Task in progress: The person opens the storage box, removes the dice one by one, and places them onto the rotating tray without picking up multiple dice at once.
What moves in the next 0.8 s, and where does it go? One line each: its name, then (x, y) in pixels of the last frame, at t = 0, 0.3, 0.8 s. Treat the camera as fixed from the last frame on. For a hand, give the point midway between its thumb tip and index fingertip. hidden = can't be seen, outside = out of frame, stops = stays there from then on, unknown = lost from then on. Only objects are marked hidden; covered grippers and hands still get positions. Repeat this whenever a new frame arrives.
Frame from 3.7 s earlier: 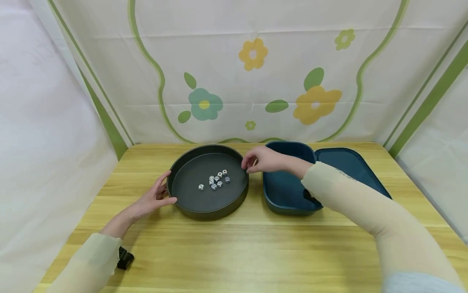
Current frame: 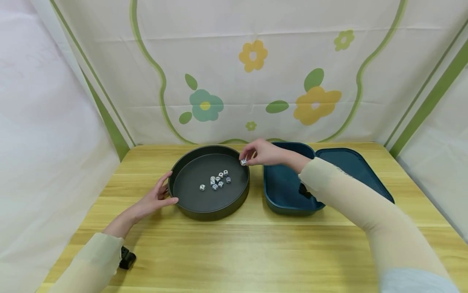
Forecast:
small white die: (244, 162) (228, 168) (225, 172)
right hand: (243, 163) (228, 169) (222, 174)

